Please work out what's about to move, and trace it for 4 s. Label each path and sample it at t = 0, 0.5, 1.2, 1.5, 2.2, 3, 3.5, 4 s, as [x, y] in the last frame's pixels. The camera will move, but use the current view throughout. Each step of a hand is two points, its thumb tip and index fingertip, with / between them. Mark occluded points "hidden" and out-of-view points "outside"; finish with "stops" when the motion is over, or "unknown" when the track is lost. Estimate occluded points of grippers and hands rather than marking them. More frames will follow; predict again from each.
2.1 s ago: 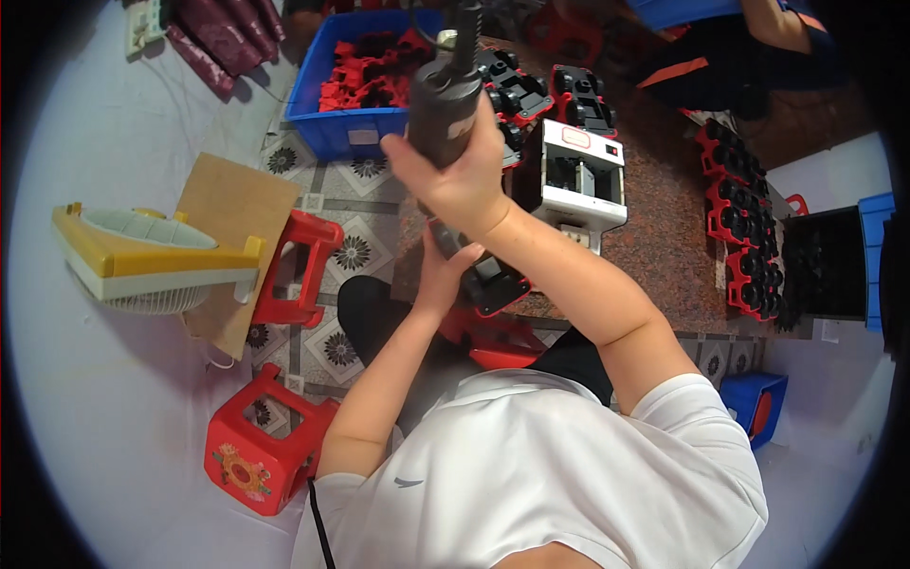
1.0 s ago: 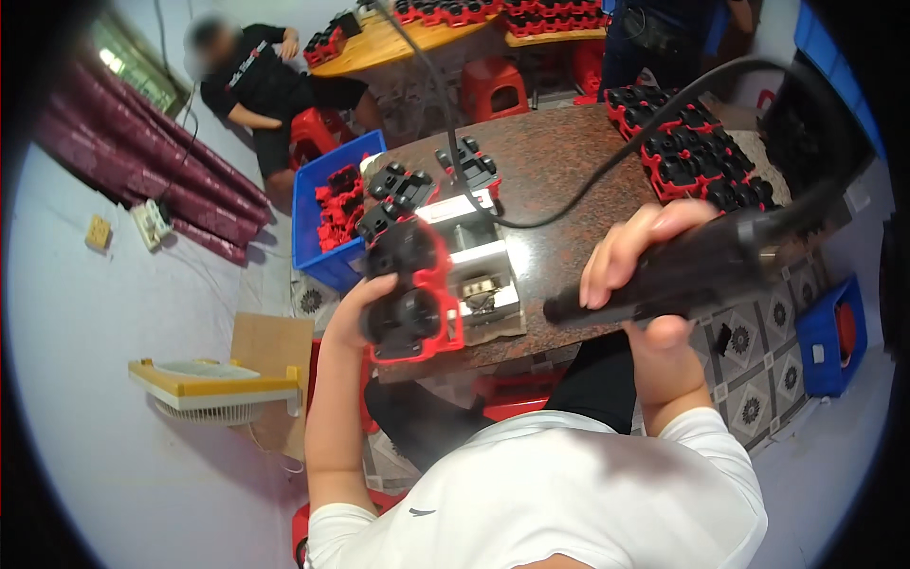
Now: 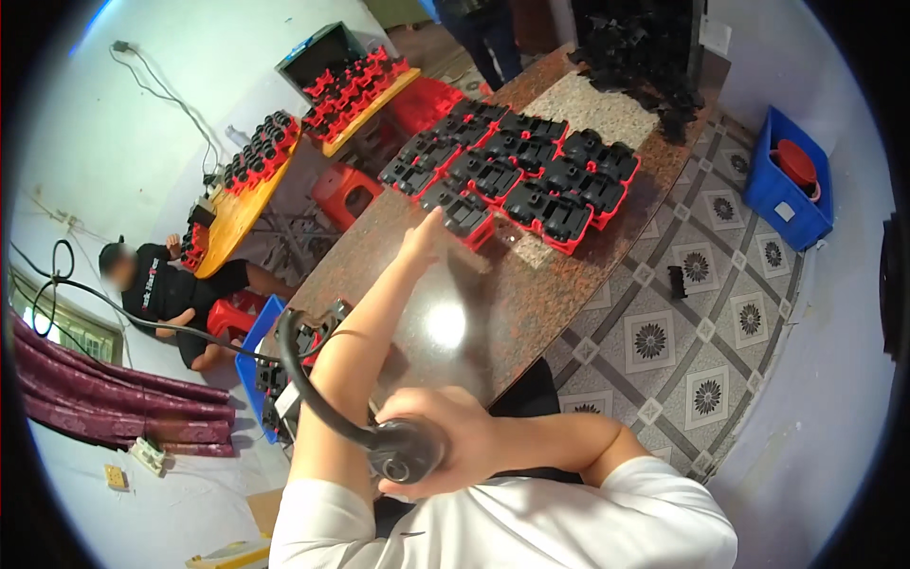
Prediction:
black corded electric screwdriver: [407, 450] [468, 396] [291, 435] [293, 441] [413, 492] [465, 322] [430, 299] [447, 312]
red and black toy car: [461, 213] [469, 310] [301, 516] [309, 492] [325, 486] stops
left hand: [438, 215]/[422, 223] [466, 305]/[467, 291] [308, 506]/[313, 497] [324, 474]/[324, 463] [327, 445]/[261, 419] [317, 324]/[326, 304] [341, 303]/[345, 288] [526, 347]/[513, 306]
right hand: [387, 489]/[381, 417] [427, 446]/[442, 374] [273, 446]/[268, 420] [279, 454]/[269, 425] [398, 522]/[398, 467] [421, 298]/[438, 303] [437, 328]/[446, 293] [700, 530]/[705, 528]

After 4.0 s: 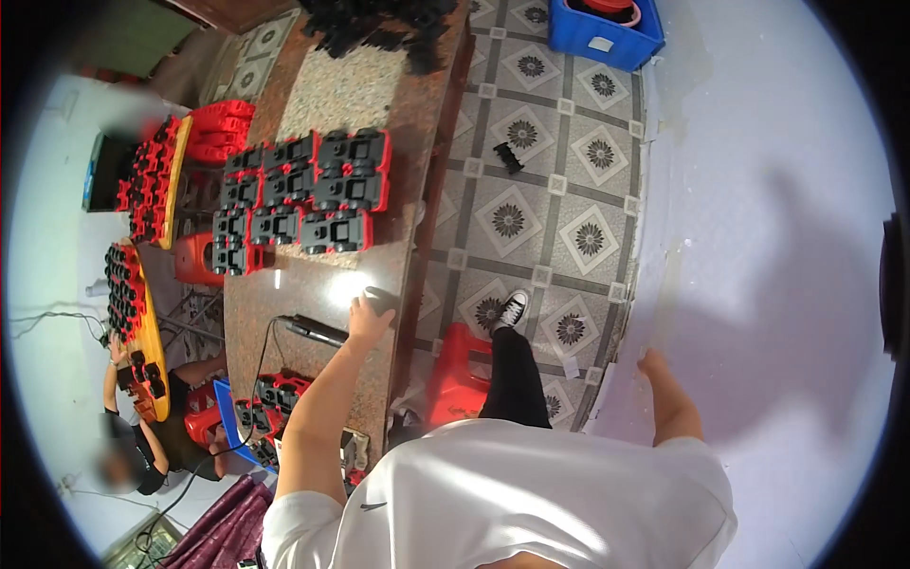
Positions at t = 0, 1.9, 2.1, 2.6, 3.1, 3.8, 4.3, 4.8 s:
black plastic chassis part: [508, 156] [523, 156] [521, 110] [388, 71] hidden hidden hidden hidden
left hand: [393, 313]/[366, 287] [525, 296]/[506, 272] [517, 285]/[500, 257] [426, 170]/[434, 184] outside/[351, 3] outside outside [254, 177]/[274, 121]
right hand: [640, 364]/[645, 359] [534, 176]/[535, 180] [539, 146]/[541, 149] [407, 86]/[413, 78] unknown

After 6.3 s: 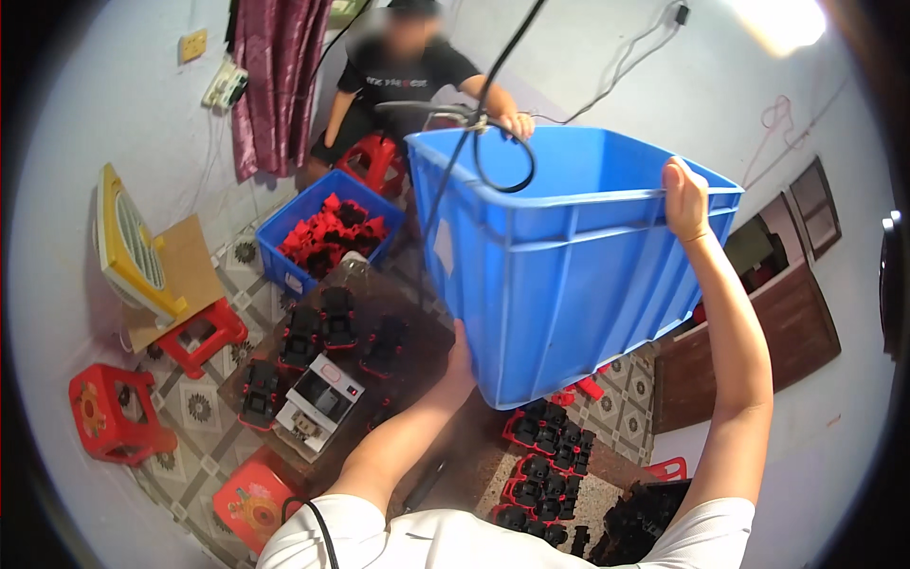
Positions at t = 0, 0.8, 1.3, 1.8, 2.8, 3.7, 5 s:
large empty blue plastic crate: [562, 256] [429, 137] [328, 196] stops
left hand: [458, 320]/[489, 320] [439, 417]/[453, 399] [296, 483]/[311, 497] outside [242, 489]/[236, 471] [200, 473]/[197, 464] [240, 375]/[244, 363]
right hand: [669, 163]/[670, 177] [459, 103]/[474, 106] [491, 348]/[495, 325] [512, 540]/[513, 538] [393, 512]/[397, 505] [373, 488]/[370, 471] [385, 489]/[393, 484]

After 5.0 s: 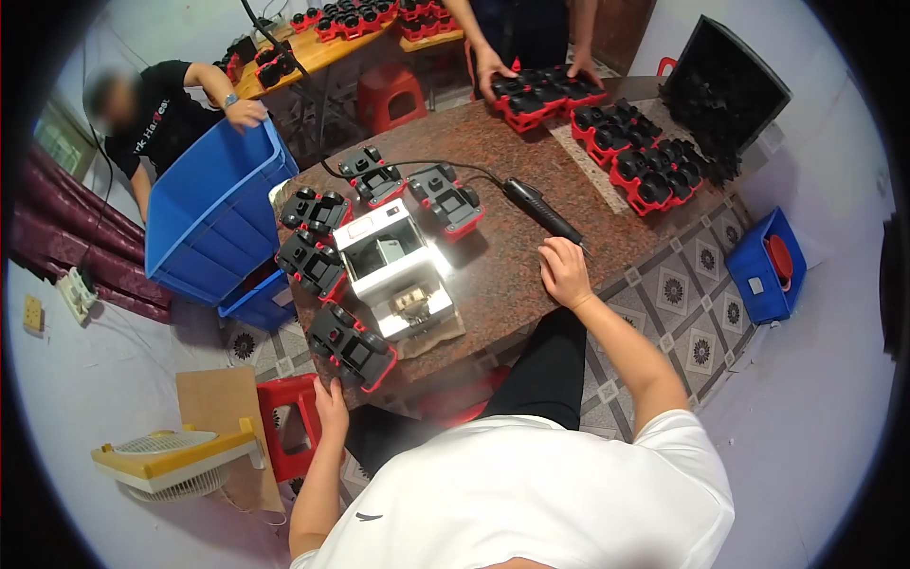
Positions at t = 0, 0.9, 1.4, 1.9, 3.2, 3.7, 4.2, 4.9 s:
black corded electric screwdriver: [542, 211] [542, 211] [542, 211] [542, 211] [523, 197] [476, 270] [499, 287] [420, 261]
red plastic stool with flower print: [462, 398] [465, 410] [477, 419] [476, 400] [457, 401] stops
left hand: [333, 377]/[324, 367] [456, 411]/[451, 410] [501, 383]/[497, 384] [490, 371]/[488, 368] [309, 379]/[314, 377] [322, 353]/[331, 345] [336, 345]/[347, 333] [349, 341]/[344, 329]
right hand: [539, 267]/[537, 252] [520, 268]/[520, 264] [522, 284]/[519, 265] [516, 283]/[516, 268] [527, 221]/[545, 204] [462, 276]/[451, 253] [483, 293]/[484, 262] [398, 297]/[396, 233]

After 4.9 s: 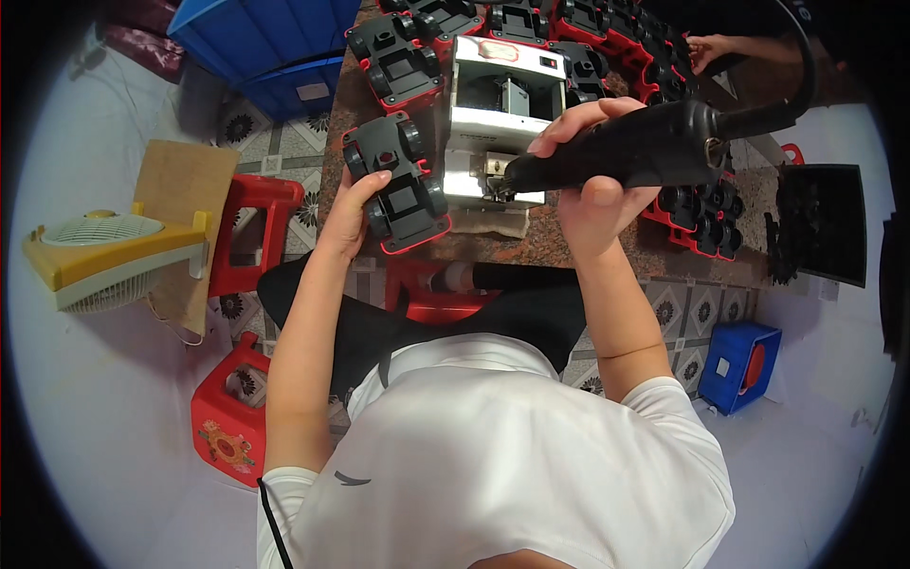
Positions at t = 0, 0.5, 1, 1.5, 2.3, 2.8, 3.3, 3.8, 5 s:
black corded electric screwdriver: [619, 151] [616, 181] [600, 176] [558, 126] [501, 171] [459, 150] [598, 153] [593, 184] [596, 166]
right hand: [583, 179]/[605, 93] [583, 207]/[612, 117] [562, 205]/[598, 118] [579, 115]/[547, 74] [510, 228]/[496, 98] [426, 221]/[448, 101] [617, 190]/[605, 86] [575, 220]/[595, 126] [608, 194]/[603, 108]

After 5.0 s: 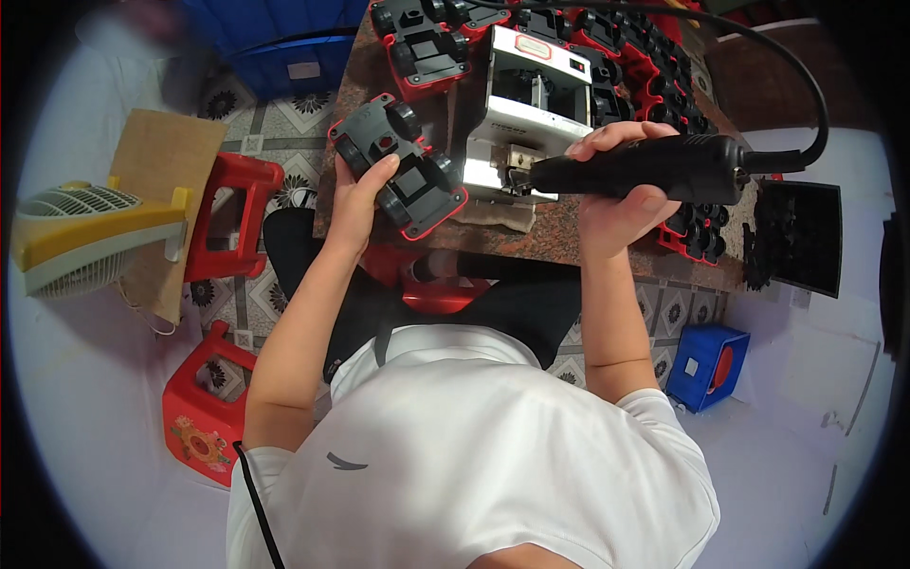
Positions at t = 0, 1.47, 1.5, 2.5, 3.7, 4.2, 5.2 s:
black corded electric screwdriver: [643, 171] [515, 194] [511, 195] [634, 179] [471, 10] outside [630, 188]
red and black toy car: [398, 166] [392, 161] [392, 161] [400, 167] [405, 185] stops
left hand: [392, 158]/[371, 134] [394, 160]/[372, 132] [393, 159]/[372, 133] [393, 157]/[372, 133] [400, 179]/[379, 142] [402, 179]/[380, 144] [392, 179]/[378, 150]
right hand: [658, 198]/[642, 117] [433, 272]/[440, 152] [401, 283]/[412, 168] [597, 203]/[624, 128] [434, 4]/outside [371, 28]/outside [592, 218]/[624, 135]

